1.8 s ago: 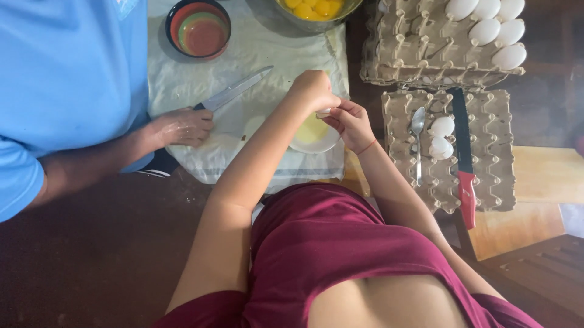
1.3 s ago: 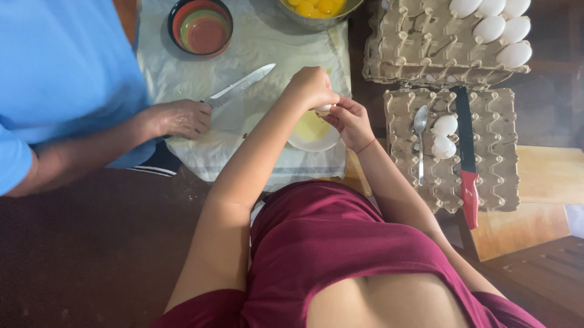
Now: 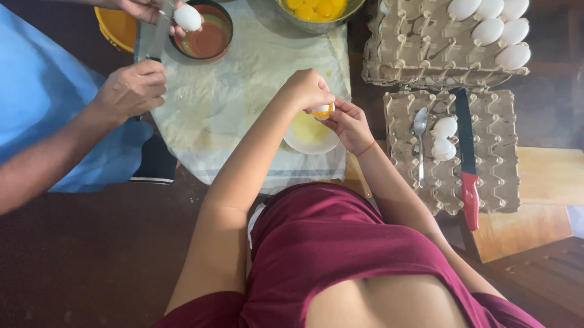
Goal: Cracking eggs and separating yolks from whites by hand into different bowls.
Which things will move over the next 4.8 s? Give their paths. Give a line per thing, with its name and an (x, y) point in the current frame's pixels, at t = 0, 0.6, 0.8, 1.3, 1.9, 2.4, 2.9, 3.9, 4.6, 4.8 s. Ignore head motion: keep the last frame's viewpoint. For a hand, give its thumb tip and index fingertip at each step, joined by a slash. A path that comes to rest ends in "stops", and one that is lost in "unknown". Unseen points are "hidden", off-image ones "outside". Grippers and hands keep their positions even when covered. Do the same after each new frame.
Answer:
larger eggshell half: (324, 112) (323, 114) (323, 114) (319, 113) (323, 112) (324, 115) (327, 118) (327, 124) (318, 120) (320, 119)
smaller eggshell half: (320, 108) (318, 109) (315, 110) (307, 106) (301, 95) (301, 105) (308, 107) (303, 101) (363, 114) (381, 117)
left hand: (331, 102)/(327, 100) (329, 103)/(327, 102) (324, 102)/(325, 100) (317, 99)/(320, 96) (301, 88)/(308, 81) (303, 102)/(310, 92) (307, 117)/(319, 101) (306, 108)/(309, 87) (430, 143)/(443, 141) (438, 129)/(464, 121)
right hand: (328, 112)/(324, 99) (328, 113)/(324, 100) (327, 114)/(323, 101) (326, 117)/(321, 102) (331, 116)/(326, 100) (333, 119)/(326, 104) (336, 124)/(330, 107) (335, 129)/(329, 113) (347, 130)/(346, 117) (350, 127)/(349, 114)

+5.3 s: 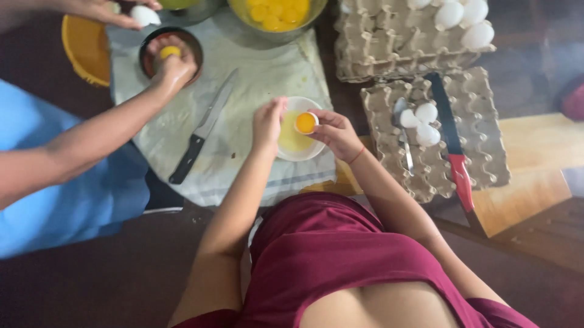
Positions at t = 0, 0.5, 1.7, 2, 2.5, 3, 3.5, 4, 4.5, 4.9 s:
larger eggshell half: (307, 123) (307, 119) (309, 102) (314, 105) (315, 120) (373, 117) (430, 146) (433, 157) stops
egg yolk: (305, 122) (298, 124) (288, 132) (288, 130) (288, 129) (282, 132) (283, 128) (283, 130) (292, 126) (290, 123)
left hand: (281, 101)/(285, 102) (288, 114)/(295, 110) (279, 116)/(289, 113) (279, 116)/(289, 112) (280, 118)/(289, 114) (275, 120)/(284, 117) (274, 117)/(283, 112) (274, 119)/(284, 115) (285, 112)/(294, 110) (281, 110)/(291, 109)
right hand: (313, 129)/(310, 113) (310, 128)/(308, 112) (312, 115)/(305, 93) (315, 116)/(312, 96) (316, 125)/(317, 109) (375, 124)/(380, 108) (432, 155)/(441, 140) (434, 161)/(447, 148) (336, 119)/(329, 113) (312, 107)/(303, 104)

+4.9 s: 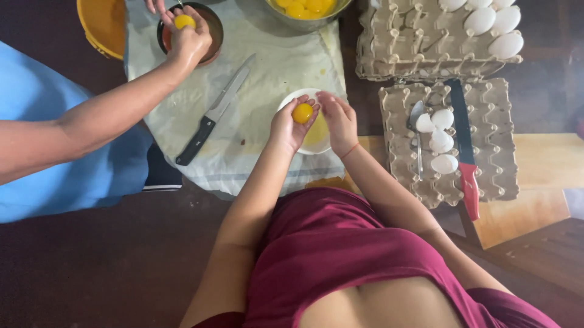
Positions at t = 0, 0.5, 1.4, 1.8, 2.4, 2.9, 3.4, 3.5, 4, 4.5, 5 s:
egg yolk: (303, 113) (306, 114) (324, 118) (314, 119) (309, 114) (324, 94) outside (308, 1) hidden hidden hidden
left hand: (295, 98)/(306, 98) (301, 98)/(308, 96) (292, 108)/(295, 105) (293, 107)/(307, 106) (289, 97)/(306, 97) (262, 100)/(276, 95) (287, 107)/(300, 102) (285, 107)/(299, 102) (293, 105)/(304, 103) (307, 116)/(307, 109) (294, 123)/(291, 120)
right hand: (328, 98)/(319, 94) (328, 100)/(316, 96) (331, 104)/(316, 103) (318, 104)/(308, 102) (325, 103)/(311, 103) (329, 83)/(316, 80) outside outside outside (323, 120)/(319, 114) (329, 125)/(337, 122)

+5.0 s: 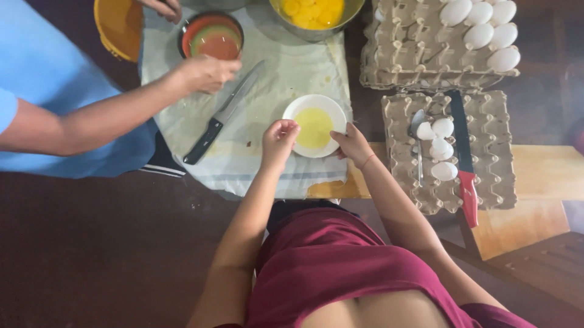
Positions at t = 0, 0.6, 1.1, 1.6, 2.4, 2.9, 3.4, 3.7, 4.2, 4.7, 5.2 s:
small white bowl: (314, 126) (317, 128) (314, 131) (322, 112) outside outside outside outside (293, 29) (323, 130) (324, 133)
left hand: (298, 128)/(295, 125) (293, 137)/(292, 134) (293, 131)/(292, 137) (277, 128)/(281, 125) (250, 138)/(256, 133) (239, 136)/(246, 131) (241, 136)/(249, 132) (246, 137)/(253, 133) (265, 129)/(268, 126) (297, 141)/(296, 142) (304, 132)/(279, 129)
right hand: (332, 131)/(340, 128) (338, 135)/(342, 121) (334, 130)/(334, 119) (337, 122)/(337, 108) outside outside outside outside (306, 47)/(310, 41) (336, 133)/(341, 135) (494, 64)/(511, 69)

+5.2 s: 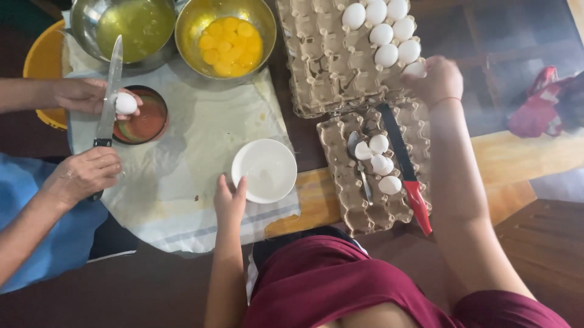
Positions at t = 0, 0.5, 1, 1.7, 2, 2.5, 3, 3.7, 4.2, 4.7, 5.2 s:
white egg: (414, 71) (406, 87) (318, 168) (287, 168) (270, 166) (270, 168) (269, 168) (268, 173) (268, 175) (270, 174) (266, 170)
metal spoon: (360, 163) (360, 163) (357, 162) (308, 173) (296, 175) (290, 168) (294, 167) (358, 162) (346, 173) (340, 181) (340, 181)
left hand: (243, 177)/(222, 176) (319, 156)/(322, 150) (314, 155)/(320, 152) (284, 163)/(290, 158) (261, 161)/(268, 157) (263, 163)/(269, 157) (263, 164)/(270, 156) (265, 166)/(266, 166) (265, 169)/(265, 166) (268, 170)/(268, 167) (266, 172)/(262, 161)
right hand: (407, 77)/(424, 79) (388, 95)/(409, 76) (360, 182)/(362, 178) (322, 190)/(317, 176) (307, 192)/(303, 177) (306, 186)/(298, 168) (313, 185)/(304, 164) (369, 187)/(372, 165) (351, 184)/(357, 164) (271, 182)/(269, 162) (271, 177)/(265, 161)

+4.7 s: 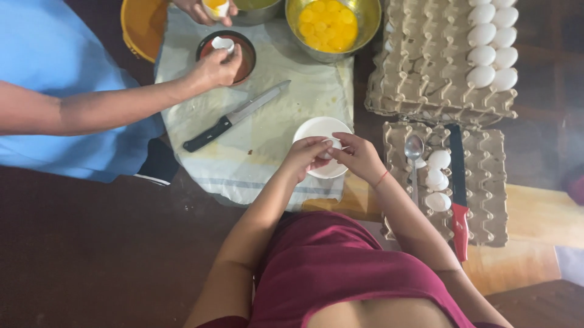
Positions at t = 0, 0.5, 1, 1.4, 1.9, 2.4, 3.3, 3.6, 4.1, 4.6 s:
white egg: (330, 146) (328, 140) (326, 140) (326, 139) (328, 133) (328, 132) (324, 134) stops
small eggshell piece: hidden hidden hidden hidden hidden (336, 131) (362, 126) (420, 140) (440, 158) (440, 160)
left hand: (331, 141)/(328, 140) (330, 142)/(325, 132) (327, 143)/(325, 132) (325, 140)/(326, 130) (324, 135)/(326, 124) (326, 136)/(328, 121) (315, 135)/(319, 121) (313, 136)/(317, 122) stops
right hand: (332, 151)/(334, 133) (334, 147)/(331, 131) (329, 147)/(328, 135) (324, 142)/(326, 133) (329, 139)/(331, 126) (333, 139)/(331, 125) (365, 129)/(362, 115) (419, 144)/(424, 130) (444, 165)/(453, 153) (438, 169)/(449, 156)

